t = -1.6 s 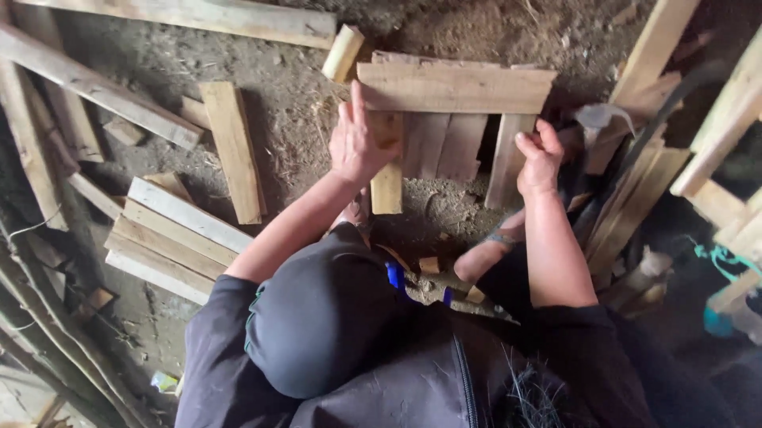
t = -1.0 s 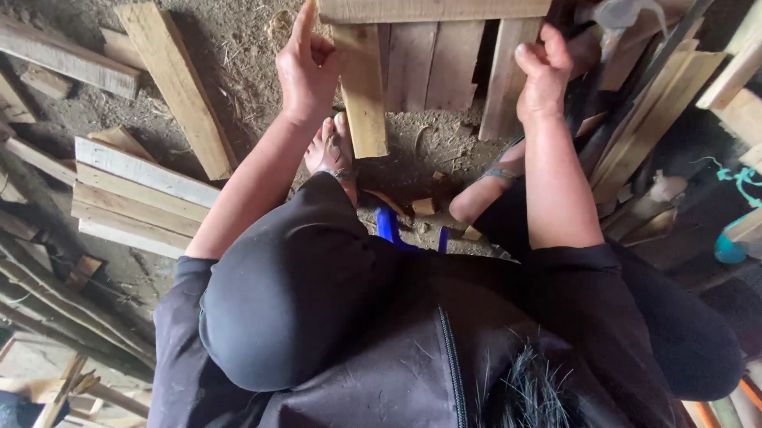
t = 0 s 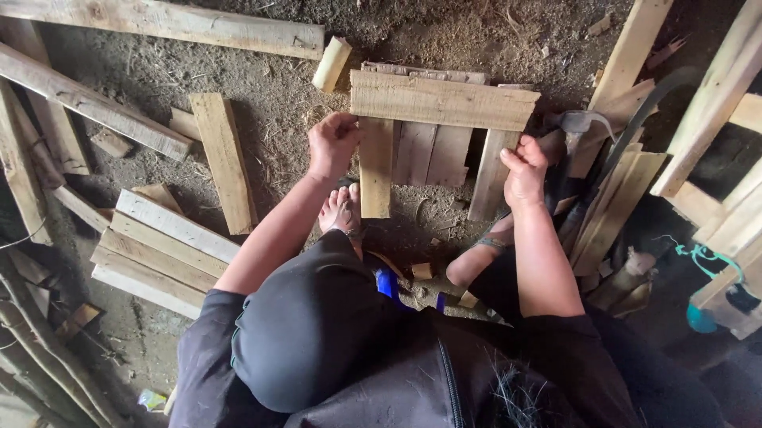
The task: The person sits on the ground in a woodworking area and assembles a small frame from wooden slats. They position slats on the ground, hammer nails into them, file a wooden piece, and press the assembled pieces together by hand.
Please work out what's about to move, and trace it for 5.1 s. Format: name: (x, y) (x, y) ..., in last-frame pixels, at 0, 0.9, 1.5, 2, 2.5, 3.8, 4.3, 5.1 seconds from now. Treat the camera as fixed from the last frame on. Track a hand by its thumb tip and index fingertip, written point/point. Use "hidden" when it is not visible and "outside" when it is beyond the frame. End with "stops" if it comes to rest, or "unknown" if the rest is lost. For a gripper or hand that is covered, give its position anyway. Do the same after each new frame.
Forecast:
wide pale wooden slat with angled end: (443, 101) (445, 100) (445, 101) (446, 99) (440, 98) (445, 102) (445, 96) (444, 86)
yellowish wooden slat: (375, 166) (376, 169) (378, 170) (378, 170) (378, 170) (377, 151) (380, 152) (380, 157)
narrow grayish wooden slat: (492, 172) (502, 169) (501, 169) (501, 169) (498, 166) (497, 134) stops
left hand: (363, 135)/(359, 118) (360, 136)/(353, 115) (365, 135)/(384, 114) (362, 136)/(383, 110) (360, 128)/(380, 105) (364, 171)/(353, 166) (361, 171)/(358, 143) (368, 169)/(361, 139)
right hand: (496, 152)/(511, 138) (506, 146)/(519, 130) (506, 146)/(518, 131) (506, 147)/(518, 130) (504, 144)/(526, 119) (431, 106)/(389, 92) unknown

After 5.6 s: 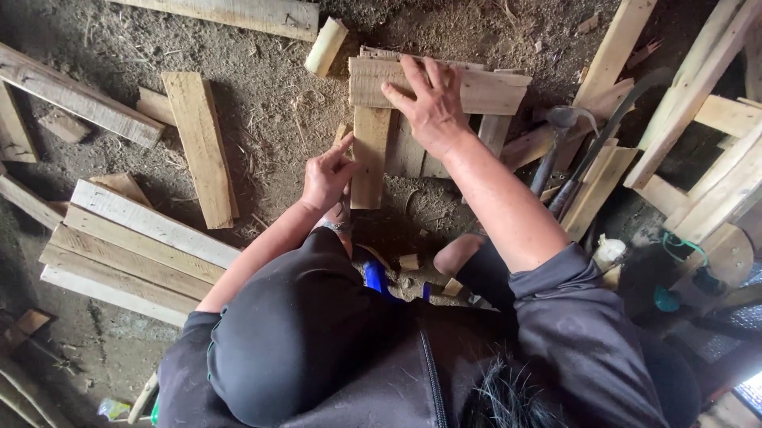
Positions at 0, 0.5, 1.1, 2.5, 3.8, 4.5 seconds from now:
wide pale wooden slat with angled end: (438, 88) (436, 91) (441, 92) (438, 90) (455, 101) (434, 93)
left hand: (354, 167)/(352, 138) (353, 168)/(351, 135) (349, 168)/(349, 137) (353, 113)/(349, 86) (382, 90)/(397, 70) (356, 90)/(341, 61)
right hand: (412, 100)/(380, 84) (413, 107)/(380, 85) (410, 106)/(384, 88) (410, 102)/(379, 84) (416, 83)/(414, 64) (412, 95)/(403, 98)

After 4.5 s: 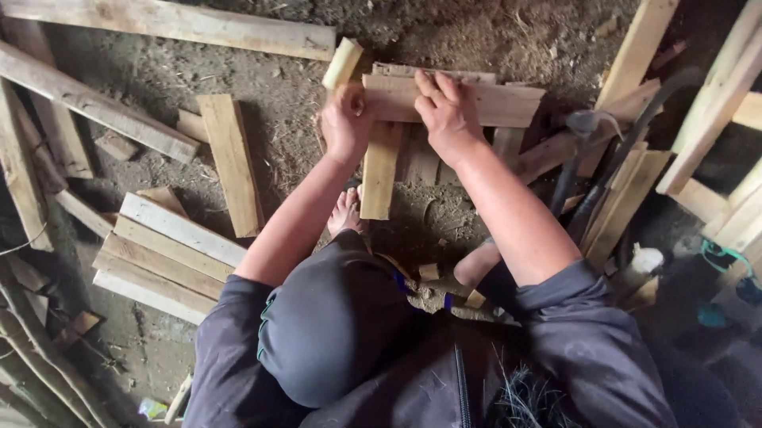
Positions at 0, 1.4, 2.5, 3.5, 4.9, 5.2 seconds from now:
wide pale wooden slat with angled end: (452, 102) (451, 116) (458, 98) (465, 89) (469, 95) (469, 96)
left hand: (375, 105)/(359, 79) (400, 121)/(418, 90) (406, 137)/(408, 109) (403, 133)/(407, 112) (414, 87)/(413, 50) (412, 77)/(414, 74)
right hand: (431, 105)/(422, 108) (448, 218)/(432, 200) (427, 207)/(427, 202) (439, 199)/(436, 189) (420, 82)/(425, 87) (420, 85)/(418, 87)

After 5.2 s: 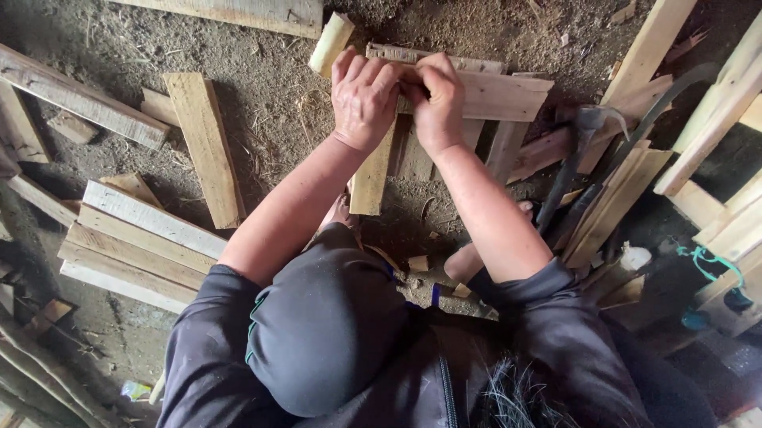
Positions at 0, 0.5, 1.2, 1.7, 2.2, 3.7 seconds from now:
left hand: (397, 69)/(399, 66) (394, 72)/(400, 69) (394, 79)/(403, 72) stops

